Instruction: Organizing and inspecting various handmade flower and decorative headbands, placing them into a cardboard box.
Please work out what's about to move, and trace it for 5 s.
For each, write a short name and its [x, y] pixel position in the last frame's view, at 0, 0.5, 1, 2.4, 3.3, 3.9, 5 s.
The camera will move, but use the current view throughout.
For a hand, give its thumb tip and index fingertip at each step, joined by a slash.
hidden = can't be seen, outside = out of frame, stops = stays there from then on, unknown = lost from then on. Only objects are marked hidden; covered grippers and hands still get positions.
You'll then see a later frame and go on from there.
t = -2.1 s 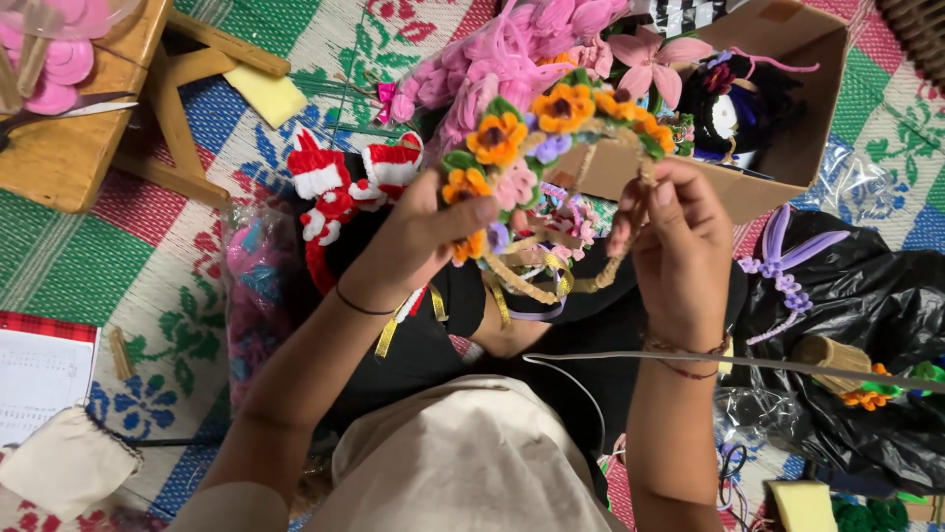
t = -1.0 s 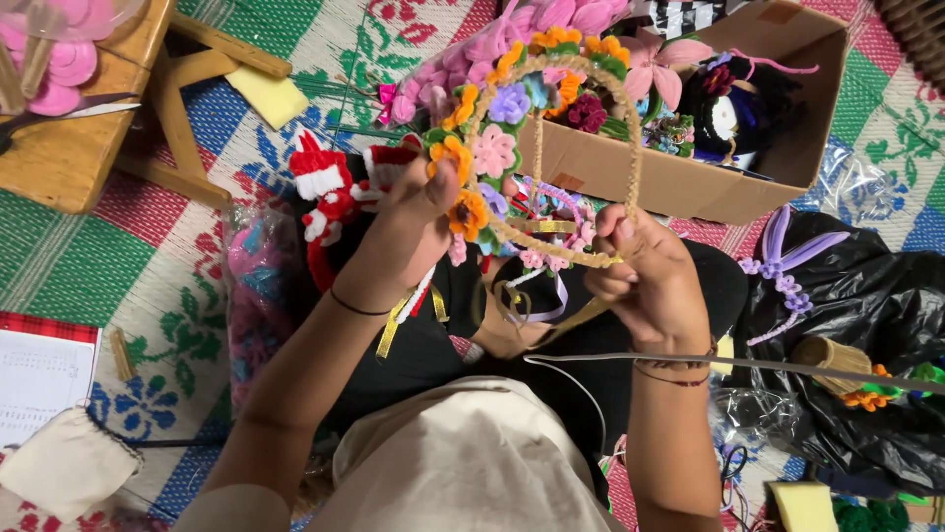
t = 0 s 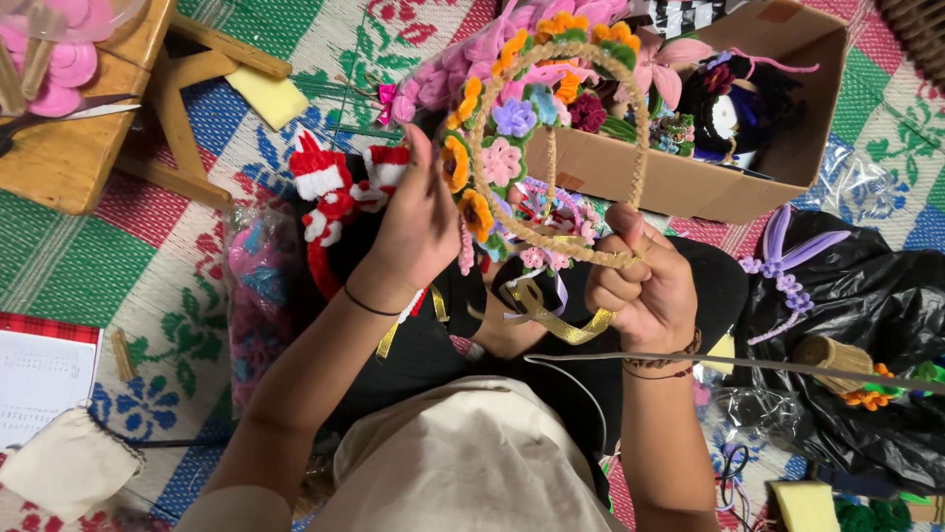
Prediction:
orange and pastel flower headbands with gold ribbons: [537, 136] [530, 132] [508, 133] [555, 307] [521, 175] [372, 205] [352, 183]
red and white Christmas headband: [345, 189] [345, 189] [345, 189] [345, 189] [345, 189] [345, 189] [320, 104]
left hand: [402, 118]/[476, 98] [434, 144]/[492, 121] [494, 191]/[479, 114] [469, 400]/[535, 292] [479, 231]/[466, 240] [336, 244]/[302, 217] [313, 199]/[308, 209]
right hand: [634, 223]/[638, 227] [626, 217]/[601, 213] [568, 225]/[567, 188] [684, 290]/[595, 156] [571, 200]/[566, 192] [424, 251]/[426, 236] [419, 258]/[432, 175]

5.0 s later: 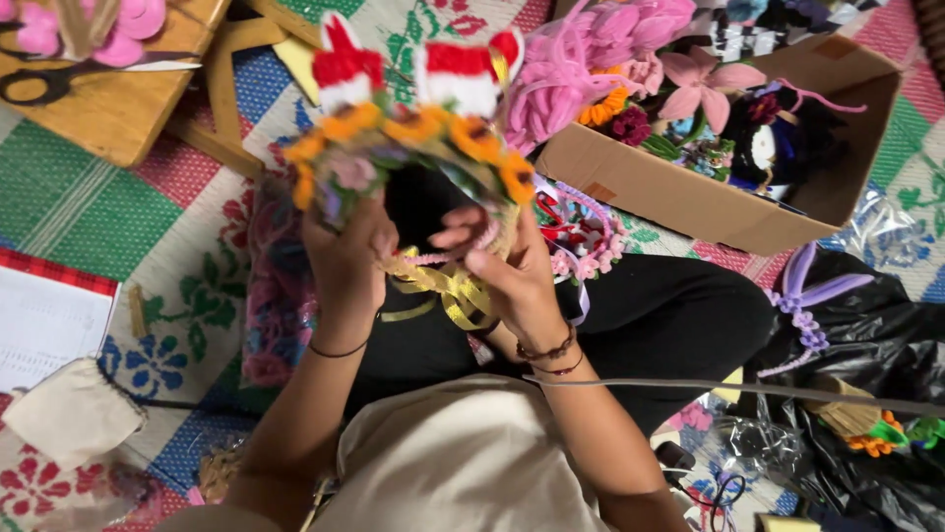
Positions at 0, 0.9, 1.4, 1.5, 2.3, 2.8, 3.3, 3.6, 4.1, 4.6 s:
orange and pastel flower headbands with gold ribbons: [413, 174] [471, 130] [520, 112] [511, 112] [390, 199] [391, 205] stops
red and white Christmas headband: [418, 96] [474, 74] [524, 59] [523, 59] [388, 162] [389, 155] [386, 145] stops
lilac headband with pink flowers: [576, 236] [576, 236] [576, 236] [576, 236] [564, 251] [644, 228] [668, 260] [630, 309] [615, 217] [556, 199]
left hand: [373, 185]/[367, 195] [434, 169]/[422, 174] [483, 161]/[475, 157] [478, 158]/[476, 144] [367, 216]/[350, 215] [374, 232]/[295, 185] [385, 247]/[372, 233] [609, 319]/[614, 254] [531, 214]/[548, 235] [461, 223]/[491, 241]
right hand: [469, 260]/[491, 178] [541, 253]/[526, 246] [590, 259]/[578, 245] [575, 270]/[570, 238] [603, 252]/[622, 238] [705, 218]/[716, 187] [715, 266]/[720, 212] [656, 324]/[633, 274] [659, 278]/[707, 225] [628, 275]/[619, 249]

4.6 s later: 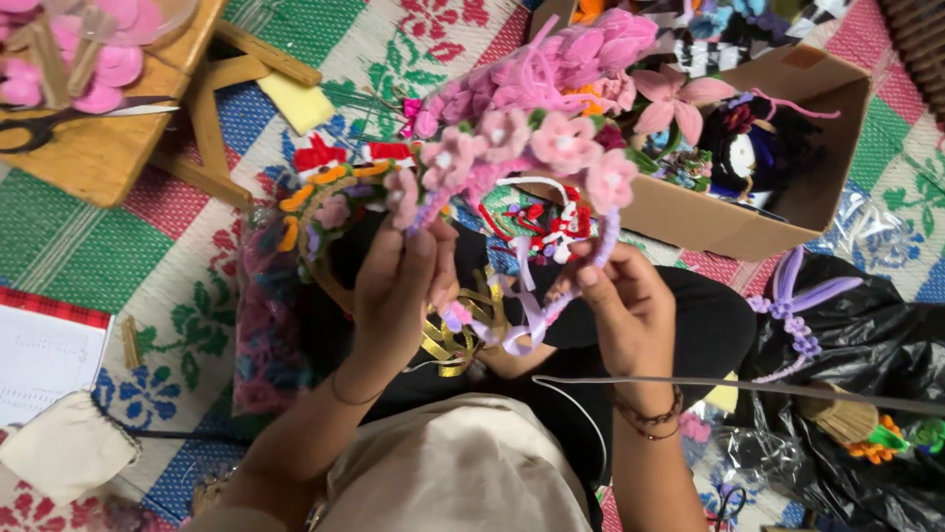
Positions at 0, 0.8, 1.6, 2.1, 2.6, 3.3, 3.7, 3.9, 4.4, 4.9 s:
orange and pastel flower headbands with gold ribbons: [351, 222] [351, 222] [351, 222] [367, 215] [454, 119] [498, 144] [467, 149] [435, 124] [444, 124] [441, 104]
red and white Christmas headband: [351, 160] [351, 160] [351, 160] [358, 148] [457, 31] [526, 55] [487, 63] [464, 83] [434, 114] [439, 112]
lilac headband with pink flowers: [509, 199] [336, 227] [339, 221] [360, 219] [414, 149] [445, 187] [412, 212] [331, 213] [406, 134] [408, 117]
left hand: [417, 227]/[450, 243] [297, 254]/[291, 278] [315, 245]/[258, 226] [335, 240]/[319, 224] [381, 174]/[373, 146] [431, 183]/[411, 141] [403, 193]/[414, 195] [388, 159]/[292, 185] [404, 168]/[392, 210] [404, 156]/[387, 199]
right hand: [589, 270]/[580, 246] [426, 255]/[438, 228] [414, 245]/[438, 221] [400, 248]/[424, 220] [508, 220]/[521, 142] [603, 221]/[579, 177] [604, 224]/[546, 187] [579, 344]/[471, 193] [527, 251]/[505, 234] [530, 261]/[520, 235]

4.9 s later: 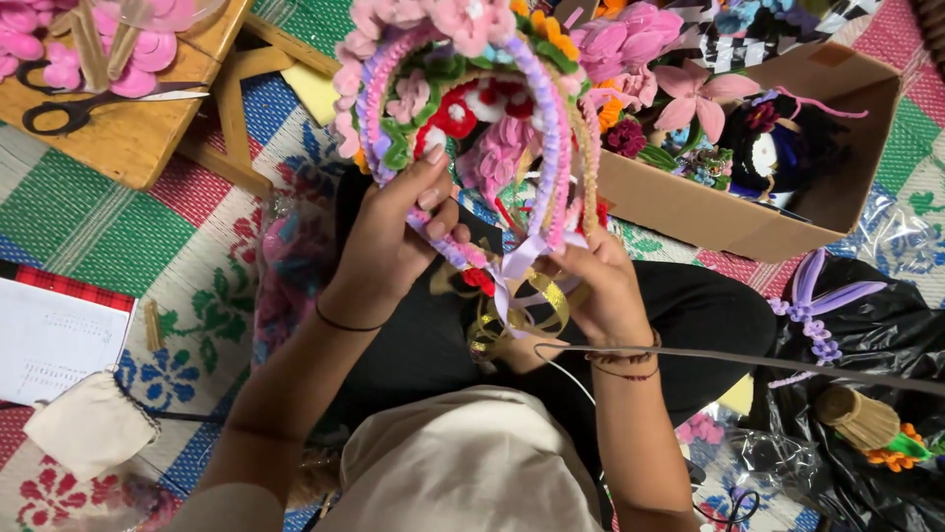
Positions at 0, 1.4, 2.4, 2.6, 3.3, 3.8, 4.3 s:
orange and pastel flower headbands with gold ribbons: [480, 96] [483, 102] [407, 80] [396, 72] [436, 82] [248, 67] [270, 103]
red and white Christmas headband: [472, 106] [479, 102] [426, 58] [415, 53] [450, 72] [256, 38] [304, 77]
lilac headband with pink flowers: [450, 106] [456, 108] [396, 87] [386, 79] [423, 96] [227, 80] [190, 112]
left hand: [443, 146]/[426, 188] [444, 140]/[435, 175] [398, 121]/[409, 154] [386, 115]/[393, 153] [420, 132]/[423, 179] [258, 89]/[271, 86] [133, 115]/[149, 88]
right hand: [561, 255]/[550, 230] [524, 293]/[547, 231] [594, 265]/[567, 218] [610, 240]/[599, 218] [505, 267]/[502, 247] [622, 270]/[614, 270] [733, 248]/[724, 245]

